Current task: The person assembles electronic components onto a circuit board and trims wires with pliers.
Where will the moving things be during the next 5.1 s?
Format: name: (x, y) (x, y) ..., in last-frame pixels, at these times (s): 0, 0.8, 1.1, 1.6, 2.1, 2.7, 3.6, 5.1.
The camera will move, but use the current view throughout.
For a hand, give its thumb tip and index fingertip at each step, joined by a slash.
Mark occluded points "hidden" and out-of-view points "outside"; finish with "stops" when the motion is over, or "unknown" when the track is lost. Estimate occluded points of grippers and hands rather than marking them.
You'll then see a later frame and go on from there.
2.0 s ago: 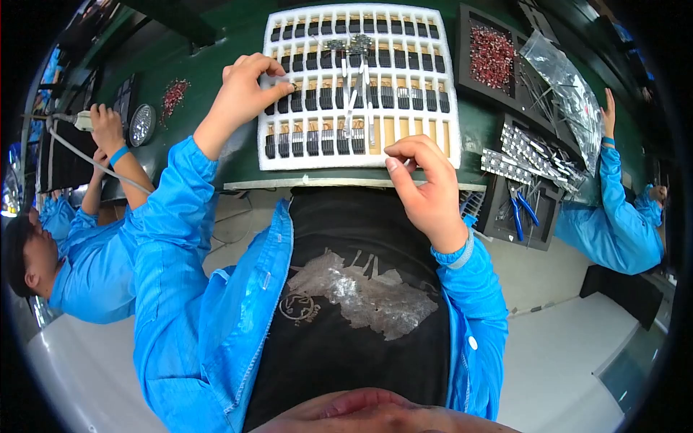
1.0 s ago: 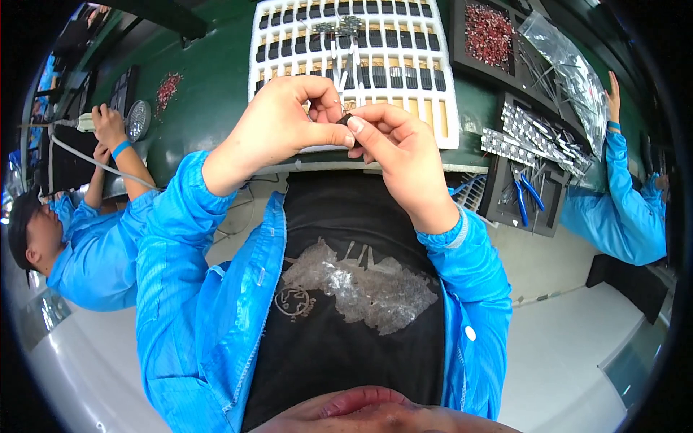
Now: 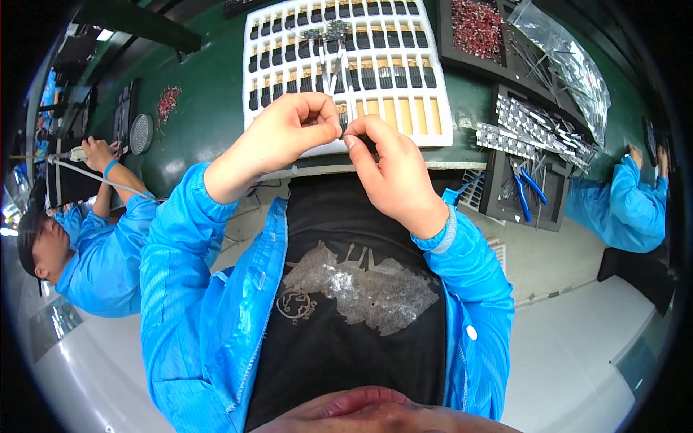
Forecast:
small black flex cable with gold end: (344, 123) hidden hidden hidden (364, 141) (358, 155) (345, 155) hidden
small circuit board with ribbon tail: (311, 35) (317, 31) (314, 29) (253, 13) (336, 143) (339, 159) (336, 164) (353, 164)
left hand: (336, 130)/(332, 134) (310, 34)/(300, 28) (306, 31)/(299, 29) (239, 18)/(237, 10) (322, 137)/(323, 120) (329, 154)/(327, 138) (319, 154)/(320, 139) (330, 154)/(329, 141)
right hand: (352, 143)/(354, 138) (384, 135)/(383, 128) (385, 138)/(384, 136) (394, 129)/(392, 128) (370, 151)/(374, 147) (363, 166)/(371, 163) (355, 165)/(364, 162) (360, 166)/(363, 165)

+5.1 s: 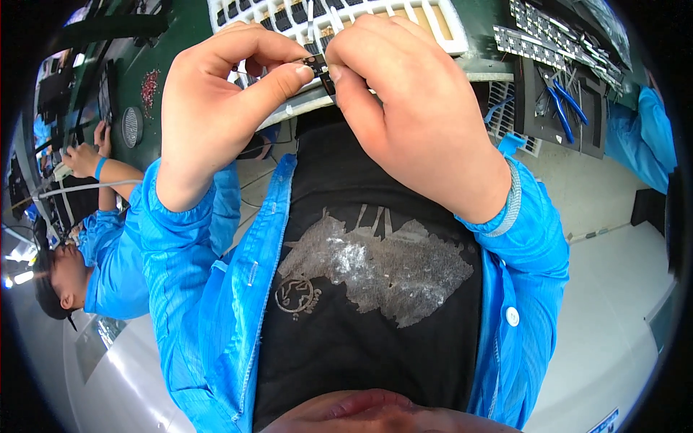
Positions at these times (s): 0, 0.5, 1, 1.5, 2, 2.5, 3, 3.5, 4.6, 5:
small circuit board with ribbon tail: (317, 66) (313, 68) (329, 68) outside hidden hidden hidden hidden hidden hidden
long black circuit board panel with ribbons: (527, 47) (527, 47) (527, 47) (527, 47) (527, 47) (527, 47) (530, 51) (490, 49) (305, 10) (307, 15)
left hand: (305, 77)/(300, 62) (300, 72)/(300, 59) (310, 73)/(311, 63) outside unknown
right hand: (340, 76)/(339, 69) (338, 73)/(334, 64) (344, 73)/(346, 63) (427, 61)/(433, 23) (468, 105)/(467, 84) (580, 127)/(588, 122) (563, 114)/(575, 109) unknown

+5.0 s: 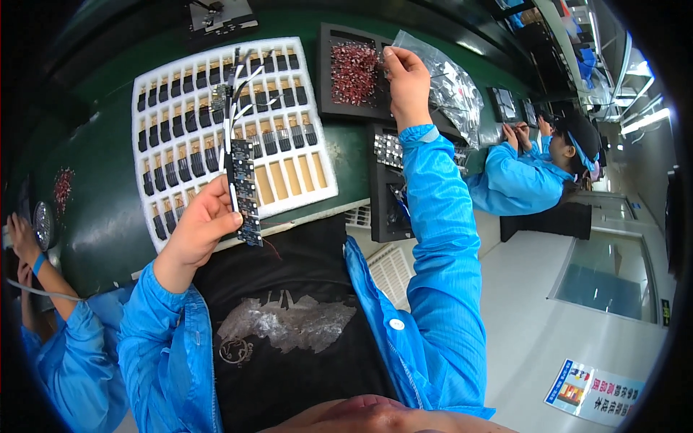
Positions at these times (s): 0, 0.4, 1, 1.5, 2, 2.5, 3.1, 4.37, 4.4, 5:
long black circuit board panel with ribbons: (245, 189) (244, 195) (250, 210) (274, 219) (274, 227) (273, 222) (267, 210) (275, 219) (275, 218) (283, 219)
thin red wire with tiny round component: (383, 57) (384, 51) (381, 69) (331, 176) (311, 212) (301, 216) (283, 226) (285, 238) (288, 235) (296, 232)
left hand: (243, 216)/(251, 179) (242, 224)/(248, 191) (249, 236)/(251, 194) (270, 244)/(273, 207) (272, 248)/(272, 213) (270, 243)/(270, 212) (266, 231)/(271, 223) (275, 237)/(274, 234) (275, 237)/(273, 233) (271, 236)/(255, 191)
right hand: (385, 51)/(384, 49) (390, 44)/(391, 44) (396, 71)/(392, 57) (346, 180)/(332, 172) (326, 215)/(319, 210) (317, 221)/(312, 216) (299, 236)/(301, 233) (299, 242)/(299, 238) (300, 242)/(301, 238) (306, 229)/(305, 228)

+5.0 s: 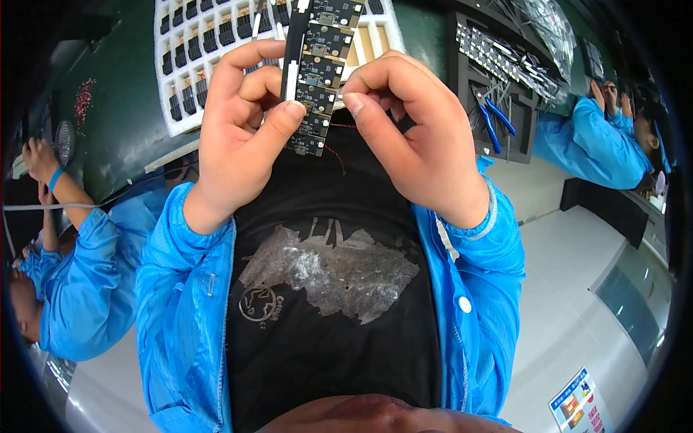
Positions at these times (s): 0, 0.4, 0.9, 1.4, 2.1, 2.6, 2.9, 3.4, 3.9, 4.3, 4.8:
long black circuit board panel with ribbons: (321, 74) (317, 80) (309, 85) (312, 79) (296, 86) (280, 98) (283, 96) (286, 96) (309, 74) (324, 113) (318, 127)
thin red wire with tiny round component: (341, 102) (337, 105) (332, 109) (330, 106) (343, 107) (322, 113) (326, 111) (327, 111) (358, 110) (364, 161) (354, 178)
thin red wire with tiny round component: hidden hidden hidden hidden hidden hidden hidden outside (373, 35) (347, 82) (344, 85)
left hand: (301, 107)/(283, 44) (303, 103)/(306, 75) (307, 103)/(316, 86) (308, 103)/(307, 97) (299, 92)/(308, 67) (282, 102)/(288, 78) (284, 99)/(291, 74) (286, 101)/(292, 76) (300, 81)/(313, 40) (332, 119)/(339, 100) (316, 136)/(334, 113)
right hand: (358, 100)/(356, 96) (353, 108)/(354, 105) (349, 110)/(351, 106) (344, 114)/(351, 109) (388, 61)/(391, 53) outside outside outside (402, 33)/(409, 24) (363, 86)/(357, 75) (365, 99)/(352, 75)

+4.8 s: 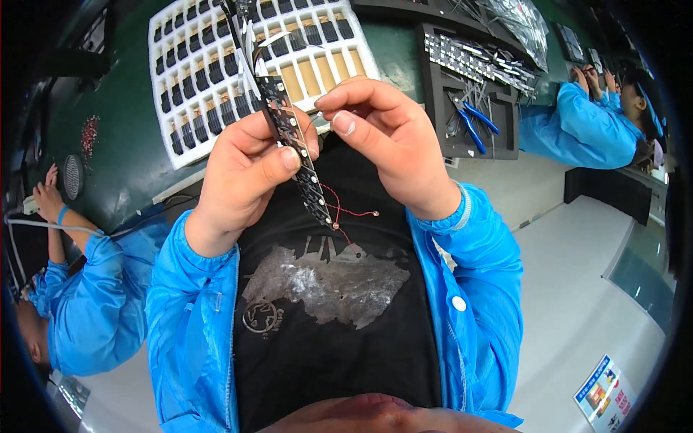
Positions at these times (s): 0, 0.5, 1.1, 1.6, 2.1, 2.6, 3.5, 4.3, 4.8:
long black circuit board panel with ribbons: (296, 152) (307, 151) (307, 153) (302, 141) (308, 143) (310, 141) (301, 144) (267, 137) (269, 138)
thin red wire with tiny round component: (332, 194) (345, 192) (344, 193) (336, 169) (335, 173) (334, 171) hidden (302, 148) (304, 154)
thin red wire with tiny round component: (315, 111) (317, 112) (317, 112) (327, 150) (325, 152) (327, 151) (321, 137) (307, 142) (300, 145)
left hand: (293, 160)/(310, 138) (300, 156)/(319, 120) (300, 161)/(319, 127) (308, 145)/(316, 120) (309, 149)/(313, 134) (308, 150)/(306, 141) (300, 144)/(304, 129) (263, 128)/(271, 113) (263, 129)/(271, 110)
right hand: (334, 122)/(322, 101) (323, 128)/(320, 116) (327, 120)/(321, 116) (343, 155)/(349, 148) (339, 161)/(344, 154) (336, 155)/(347, 152) (329, 152)/(338, 151) outside outside

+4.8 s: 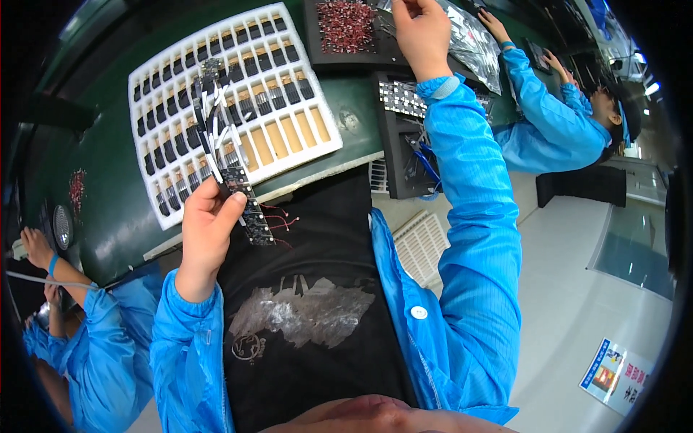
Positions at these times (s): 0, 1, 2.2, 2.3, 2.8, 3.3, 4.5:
long black circuit board panel with ribbons: (246, 204) (267, 238) (267, 220) (265, 219) (266, 222) stops
thin red wire with tiny round component: (277, 215) (286, 270) (294, 245) stops
thin red wire with tiny round component: (273, 208) (281, 252) (294, 232) stops
thin red wire with tiny round component: (388, 6) (285, 186) (286, 208) stops
left hand: (240, 196)/(245, 177) (256, 219)/(280, 205) (260, 205)/(274, 187) (262, 205)/(274, 185) (267, 213)/(273, 185) (269, 215)/(277, 186) (271, 215)/(278, 191)
right hand: outside (306, 181)/(292, 174) (304, 207)/(302, 204) (305, 212)/(302, 209) (298, 216)/(304, 210) (302, 215)/(300, 212) (298, 214)/(298, 210)

